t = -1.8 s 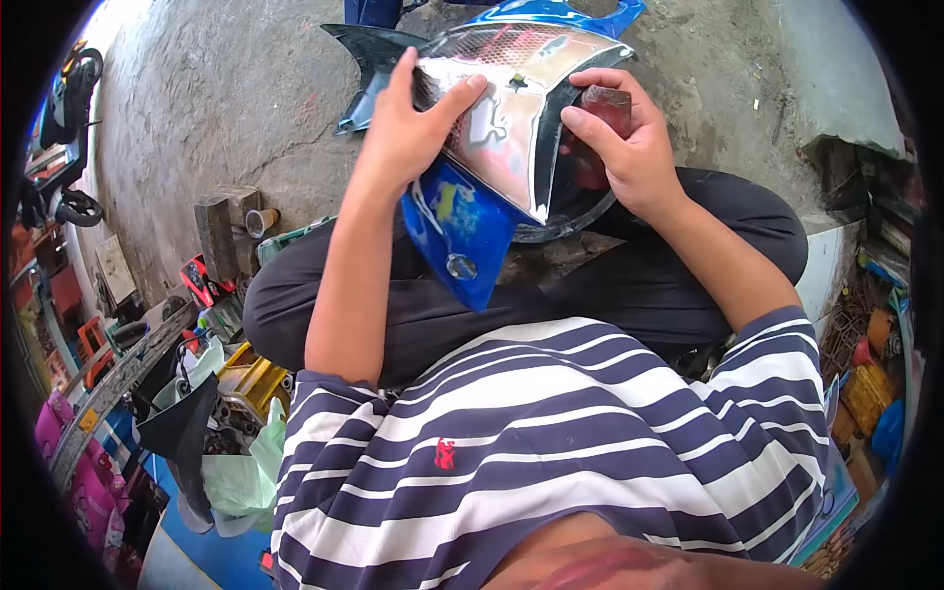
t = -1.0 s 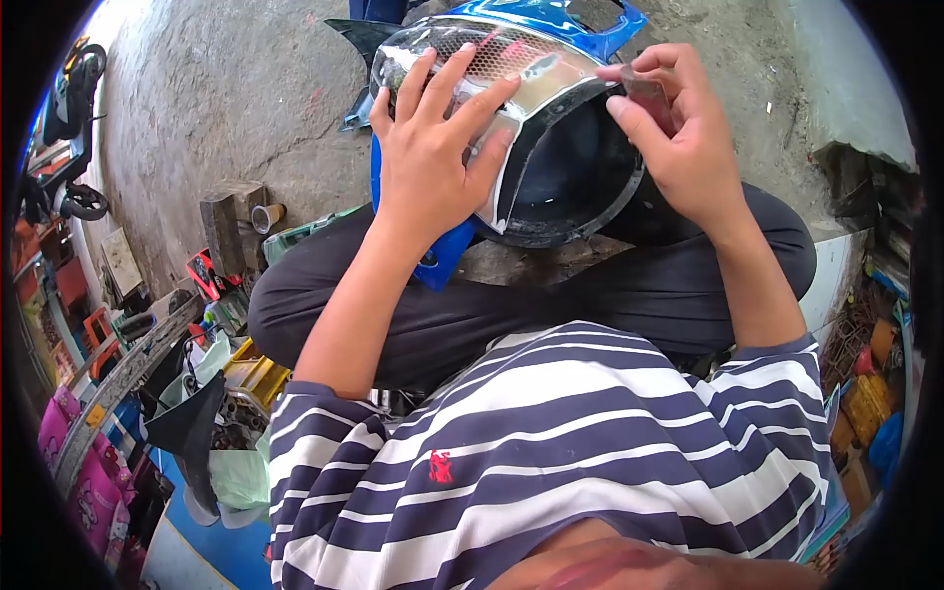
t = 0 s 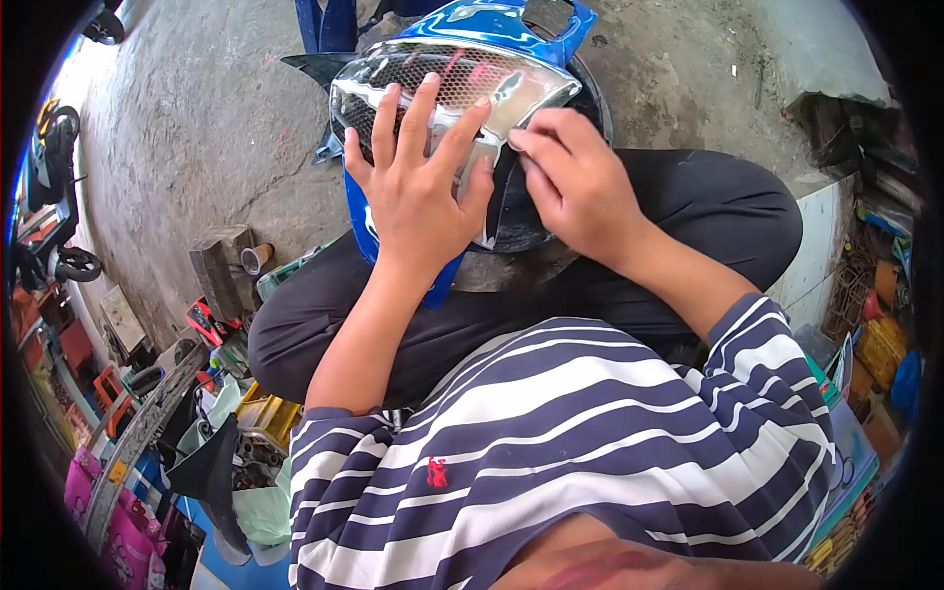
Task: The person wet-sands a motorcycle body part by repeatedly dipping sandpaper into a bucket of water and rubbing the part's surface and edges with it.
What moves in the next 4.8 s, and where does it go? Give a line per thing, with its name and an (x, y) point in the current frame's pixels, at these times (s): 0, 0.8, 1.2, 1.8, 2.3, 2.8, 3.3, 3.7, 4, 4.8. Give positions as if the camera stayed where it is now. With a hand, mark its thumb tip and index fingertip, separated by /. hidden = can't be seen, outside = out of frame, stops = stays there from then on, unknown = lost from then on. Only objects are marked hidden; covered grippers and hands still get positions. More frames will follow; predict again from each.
reddish-brown sandpaper piece: hidden hidden (579, 88) (571, 91) (565, 94) hidden hidden hidden hidden (516, 144)
right hand: (529, 163)/(513, 137) (547, 147)/(537, 122) (577, 124)/(567, 90) (575, 125)/(554, 80) (577, 121)/(558, 83) (564, 147)/(537, 103) (568, 142)/(536, 102) (560, 152)/(524, 112) (547, 177)/(510, 143) (549, 169)/(509, 136)

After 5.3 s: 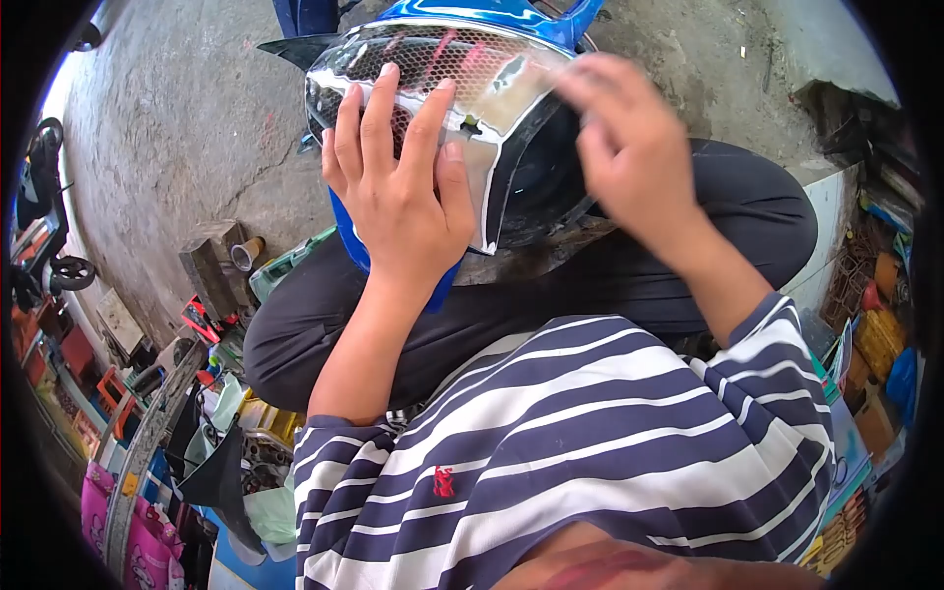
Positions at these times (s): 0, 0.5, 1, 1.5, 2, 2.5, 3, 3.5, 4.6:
reddish-brown sandpaper piece: (554, 115) (586, 85) hidden hidden hidden hidden hidden (587, 84) (568, 83)
right hand: (584, 132)/(546, 93) (599, 118)/(565, 81) (595, 120)/(561, 80) (561, 169)/(516, 141) (555, 156)/(520, 136) (557, 155)/(526, 130) (590, 117)/(556, 85) (601, 103)/(567, 63) (601, 109)/(577, 80)

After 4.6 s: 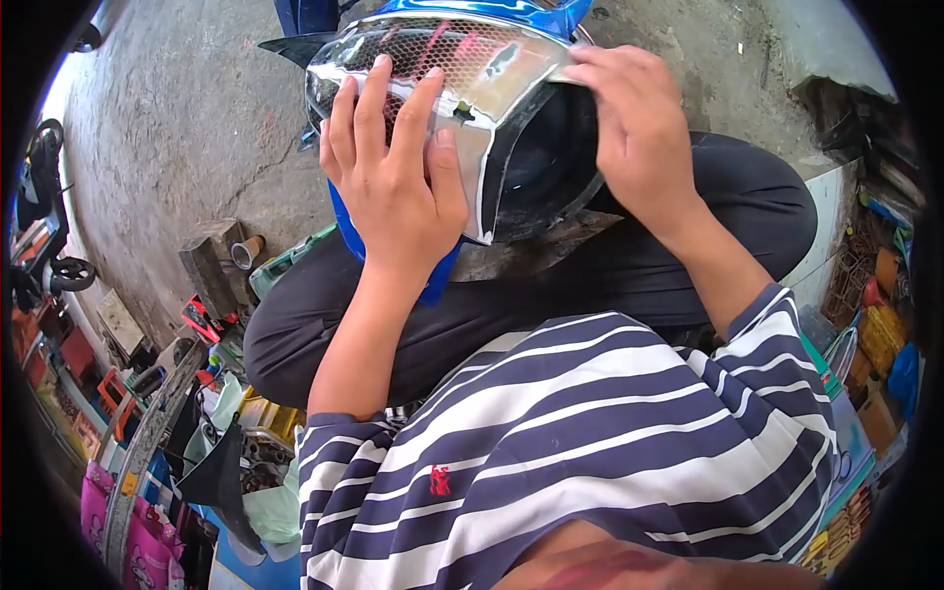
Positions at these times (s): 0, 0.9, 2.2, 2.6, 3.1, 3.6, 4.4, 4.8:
right hand: (598, 99)/(574, 71) (544, 156)/(508, 144) (584, 101)/(549, 74) (575, 130)/(535, 100) (583, 108)/(558, 82) (593, 108)/(561, 78) (584, 119)/(547, 91) (585, 114)/(549, 83)

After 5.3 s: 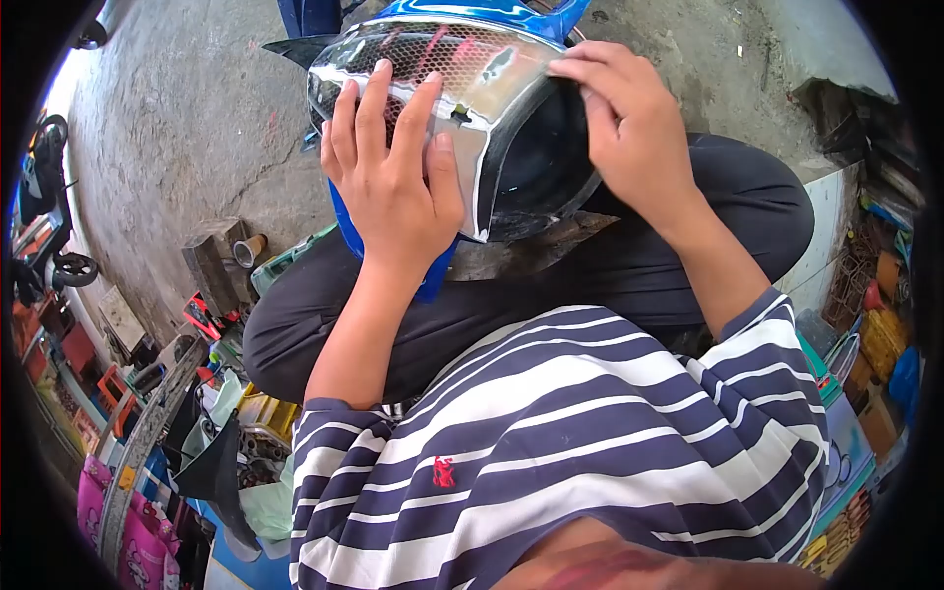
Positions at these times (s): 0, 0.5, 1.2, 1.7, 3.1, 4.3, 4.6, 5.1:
blue motorcycle fairing with clear light lens: (431, 94) (430, 93) (432, 92) (434, 91) (425, 109) (424, 109) stops
reddish-brown sandpaper piece: (566, 78) hidden hidden hidden (624, 69) (586, 48) hidden hidden
right hand: (589, 95)/(558, 64) (556, 140)/(517, 117) (576, 115)/(543, 85) (596, 93)/(570, 63) (606, 49)/(588, 31) (590, 2)/outside (617, 10)/(616, 14) (519, 91)/(510, 93)

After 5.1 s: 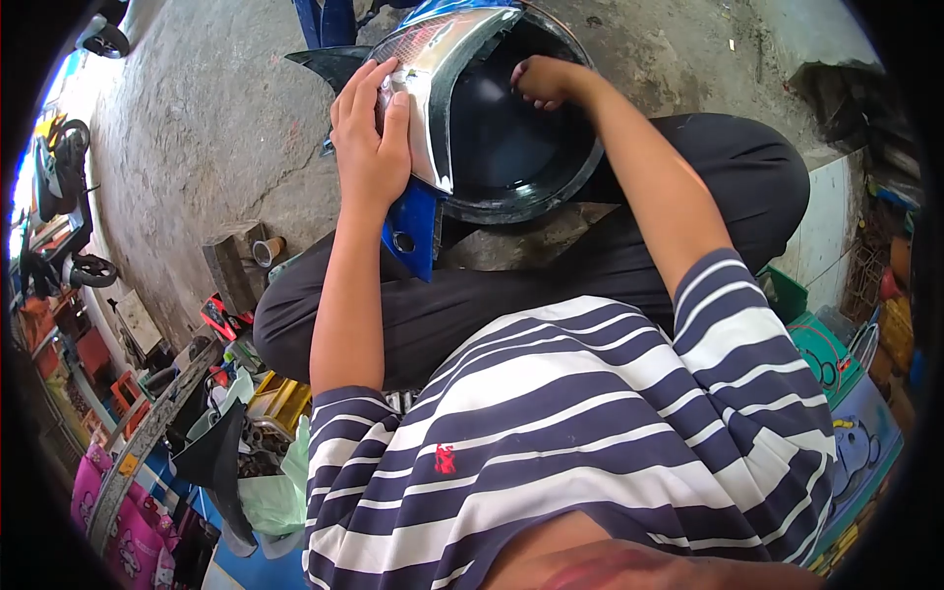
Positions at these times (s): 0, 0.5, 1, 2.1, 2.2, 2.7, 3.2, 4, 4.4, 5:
blue motorcycle fairing with clear light lens: (425, 97) (420, 103) (446, 122) (490, 124) (486, 127) (465, 129) stops
left hand: (399, 96)/(392, 63) (403, 99)/(395, 65) (431, 102)/(410, 68) (466, 116)/(443, 80) (479, 125)/(446, 81) (475, 138)/(432, 82) (486, 139)/(444, 80) (481, 136)/(438, 85) (480, 138)/(458, 77) (482, 140)/(462, 74)
right hand: (518, 88)/(511, 92) (509, 102)/(507, 116) (473, 31)/(471, 68) (524, 89)/(527, 95) (532, 106)/(538, 112) (506, 111)/(499, 124) (527, 90)/(513, 101) (471, 14)/(468, 36) (488, 37)/(476, 24) (514, 115)/(511, 124)

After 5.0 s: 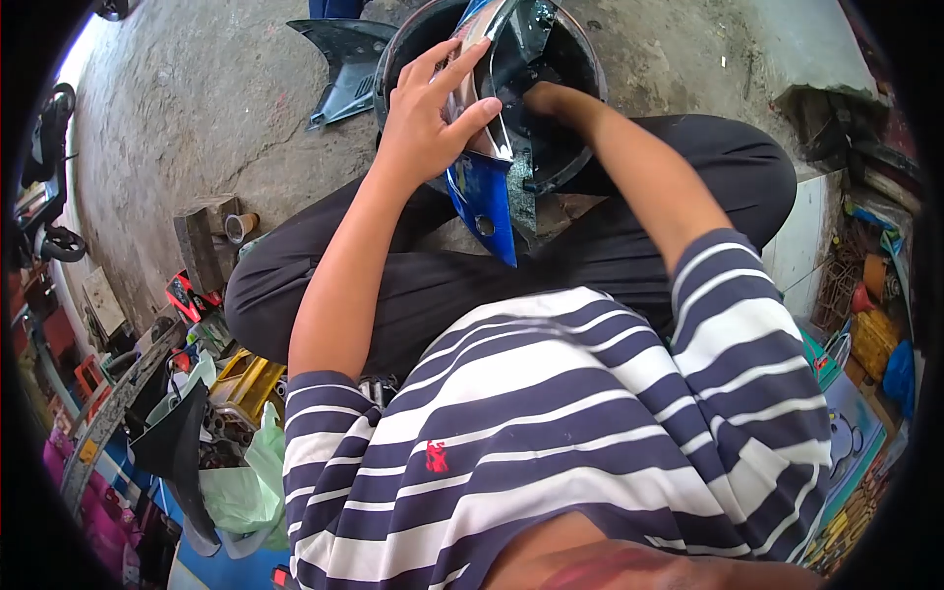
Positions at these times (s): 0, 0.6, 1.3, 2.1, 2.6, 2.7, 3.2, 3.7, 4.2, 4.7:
left hand: (493, 109)/(482, 44) (471, 101)/(460, 52) (467, 93)/(449, 48) (452, 86)/(431, 51) (466, 84)/(436, 61) (466, 84)/(434, 62) (436, 70)/(425, 62) (455, 71)/(439, 61) (461, 82)/(430, 69) unknown
right hand: (511, 102)/(507, 111) (525, 37)/(524, 64) (551, 61)/(550, 68) (525, 65)/(527, 87) (461, 43)/(472, 67) (471, 30)/(472, 44) (532, 105)/(535, 105) (525, 79)/(526, 96) (468, 78)/(481, 108) (535, 93)/(533, 103)

